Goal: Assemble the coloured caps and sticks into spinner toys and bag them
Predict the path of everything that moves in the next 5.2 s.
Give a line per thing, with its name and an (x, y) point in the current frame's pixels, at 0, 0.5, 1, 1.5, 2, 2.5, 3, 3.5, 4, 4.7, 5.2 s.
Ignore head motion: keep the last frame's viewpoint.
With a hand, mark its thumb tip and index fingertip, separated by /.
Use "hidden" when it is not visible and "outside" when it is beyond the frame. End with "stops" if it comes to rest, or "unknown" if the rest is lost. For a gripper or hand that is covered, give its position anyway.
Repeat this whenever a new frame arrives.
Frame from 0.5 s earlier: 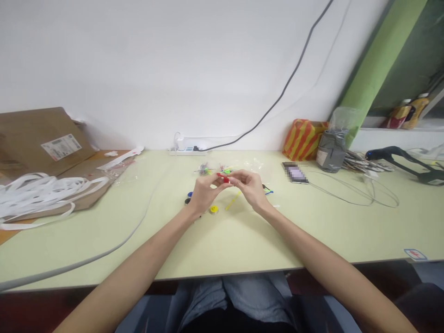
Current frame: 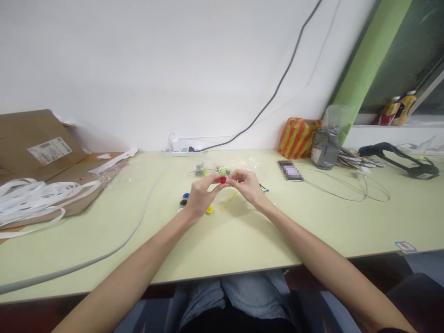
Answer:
red cap: (223, 180) (221, 178) (220, 179) (253, 184) (275, 187) stops
red stick: (221, 179) (219, 176) (218, 177) (259, 171) (275, 186) (278, 190) (284, 190) (281, 191) (278, 192) (276, 189) (276, 189)
yellow cap: (210, 210) (210, 210) (210, 210) (210, 210) (210, 210) (210, 210) (211, 209) hidden hidden hidden (215, 171)
left hand: (228, 185)/(227, 179) (223, 182)/(227, 177) (224, 183)/(222, 171) (222, 186)/(231, 175) (216, 189)/(222, 193) (211, 196)/(213, 199) (210, 211)/(210, 213) (218, 181)/(219, 185) (208, 179)/(210, 180) (199, 194)/(197, 199) (220, 171)/(216, 173)
right hand: (224, 180)/(229, 184) (225, 179)/(224, 181) (224, 182)/(221, 183) (262, 177)/(261, 181) (279, 192)/(273, 189) (271, 191)/(269, 185) (281, 190)/(276, 186) (278, 191)/(271, 188) (274, 193)/(270, 187) (271, 181)/(267, 181) (232, 199)/(228, 200)

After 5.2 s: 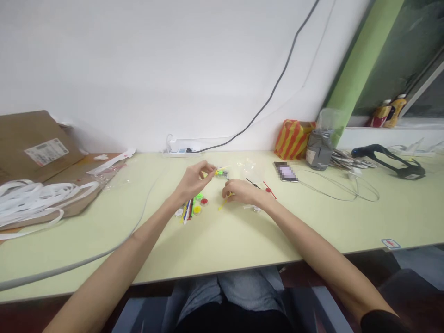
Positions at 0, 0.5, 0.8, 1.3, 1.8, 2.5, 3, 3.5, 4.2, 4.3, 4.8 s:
yellow cap: (212, 173) (207, 177) (220, 183) (222, 185) (219, 184) (218, 184) (240, 177) (234, 188) (241, 197) stops
yellow stick: (225, 202) (219, 178) (218, 181) (215, 184) (214, 185) (213, 185) (238, 178) (235, 189) (238, 195) stops
left hand: (217, 173)/(213, 175) (215, 180)/(212, 174) (225, 187)/(223, 181) (228, 189)/(221, 175) (226, 187)/(218, 173) (226, 186)/(219, 173) (221, 188)/(218, 167) (214, 187)/(221, 171) (215, 188)/(222, 180) (215, 190)/(223, 183) (226, 202)/(237, 203)
right hand: (229, 200)/(225, 201) (227, 180)/(224, 183) (225, 180)/(223, 182) (228, 180)/(223, 185) (227, 185)/(218, 182) (228, 186)/(217, 183) (236, 176)/(235, 179) (235, 188)/(234, 192) (256, 176)/(247, 179) (264, 169)/(254, 169) (254, 177)/(261, 167)

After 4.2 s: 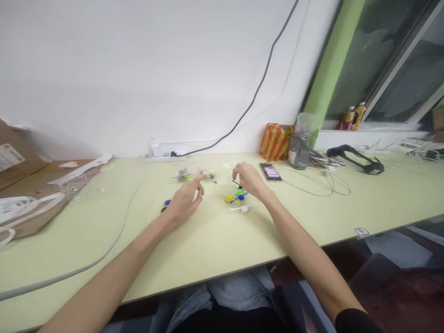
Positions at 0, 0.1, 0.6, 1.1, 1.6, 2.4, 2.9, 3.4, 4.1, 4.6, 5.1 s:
clear plastic bag: (231, 168) (231, 168) (236, 170) (231, 152) (200, 176) (207, 169) (208, 170) (210, 168) (215, 181) (203, 204) (203, 207)
left hand: (201, 193)/(209, 183) (202, 194)/(209, 186) (213, 206)/(225, 207) (211, 191)/(213, 181) (202, 183)/(194, 169) (208, 189)/(205, 195) (203, 184)/(201, 190) (197, 179)/(199, 186) (207, 188)/(209, 186) (213, 191)/(206, 199) (213, 192)/(208, 197)
right hand: (243, 178)/(234, 182) (250, 171)/(241, 171) (242, 179)/(248, 169) (243, 161)/(246, 149) (211, 192)/(214, 169) (226, 176)/(232, 158) (226, 177)/(234, 158) (224, 180)/(226, 164) (226, 172)/(224, 177) (218, 181)/(216, 179) (217, 181)/(218, 185)

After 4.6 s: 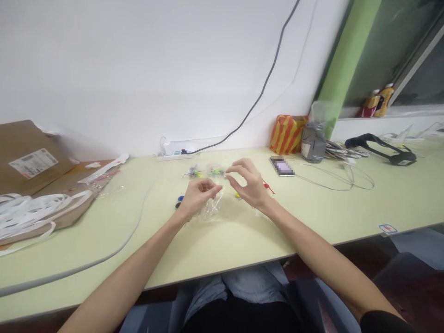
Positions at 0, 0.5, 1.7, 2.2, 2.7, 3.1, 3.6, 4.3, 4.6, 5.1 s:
yellow cap: (237, 194) (237, 194) (237, 194) (237, 194) (237, 194) (236, 189) (235, 183) (218, 181) (208, 192) hidden
yellow stick: hidden hidden hidden hidden hidden hidden hidden (218, 180) (209, 191) hidden
blue spinner: (251, 193) (251, 193) (251, 193) (251, 193) (251, 193) (251, 193) (251, 193) (251, 193) (251, 193) (241, 195)
clear plastic bag: (214, 199) (215, 202) (218, 194) (217, 194) (214, 184) stops
left hand: (223, 186)/(217, 194) (223, 187)/(219, 192) (203, 194)/(223, 178) (206, 196)/(220, 172) (205, 191)/(210, 166) (208, 190)/(209, 166) (208, 190)/(206, 164) (212, 192)/(212, 167) stops
right hand: (229, 176)/(226, 174) (227, 176)/(229, 181) (214, 207)/(204, 198) (215, 209)/(202, 202) (228, 184)/(224, 178) (233, 194)/(236, 196) (226, 182)/(226, 186) (224, 177)/(224, 178) (231, 170)/(223, 167) (241, 199)/(239, 200)

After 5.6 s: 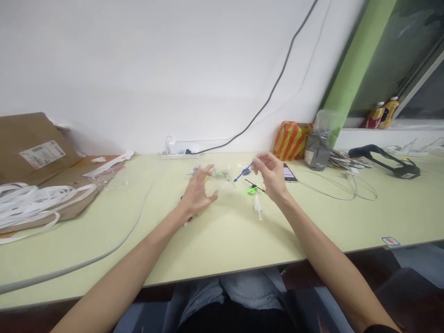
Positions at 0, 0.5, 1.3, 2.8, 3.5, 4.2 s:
red cap: (269, 190) (269, 190) hidden (269, 190) (229, 157) (226, 186)
red stick: (272, 191) (272, 191) hidden (269, 188) (226, 157) (227, 187)
blue spinner: (246, 171) (216, 190) (211, 195) (212, 180) (218, 193) (218, 191)
green spinner: (251, 191) (250, 184) (247, 168) (220, 182) (226, 194) (225, 191)
left hand: (215, 192)/(215, 166) (218, 193)/(218, 167) (218, 193)/(217, 167) (224, 182)/(220, 177) (231, 201)/(230, 185) (232, 198)/(231, 184)
right hand: (255, 159)/(254, 162) (234, 174)/(226, 174) (256, 158)/(255, 161) (271, 194)/(268, 183) (235, 145)/(232, 150) (244, 157)/(240, 162)

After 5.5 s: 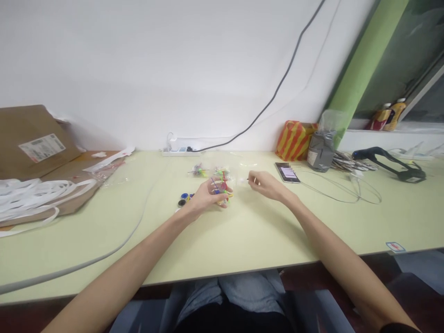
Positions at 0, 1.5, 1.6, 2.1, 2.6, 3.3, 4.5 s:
red cap: (224, 186) (231, 193) stops
red stick: (225, 184) (231, 191) (230, 195) stops
white spinner: (253, 180) (225, 192) stops
clear plastic bag: (221, 182) (227, 189) stops
left hand: (232, 196)/(229, 182) (236, 203)/(233, 180) stops
right hand: (251, 183)/(252, 186) (270, 161)/(265, 163) (287, 169)/(284, 168) (295, 182)/(295, 184) (285, 184)/(284, 181) (298, 183)/(297, 180) (295, 183)/(289, 178)

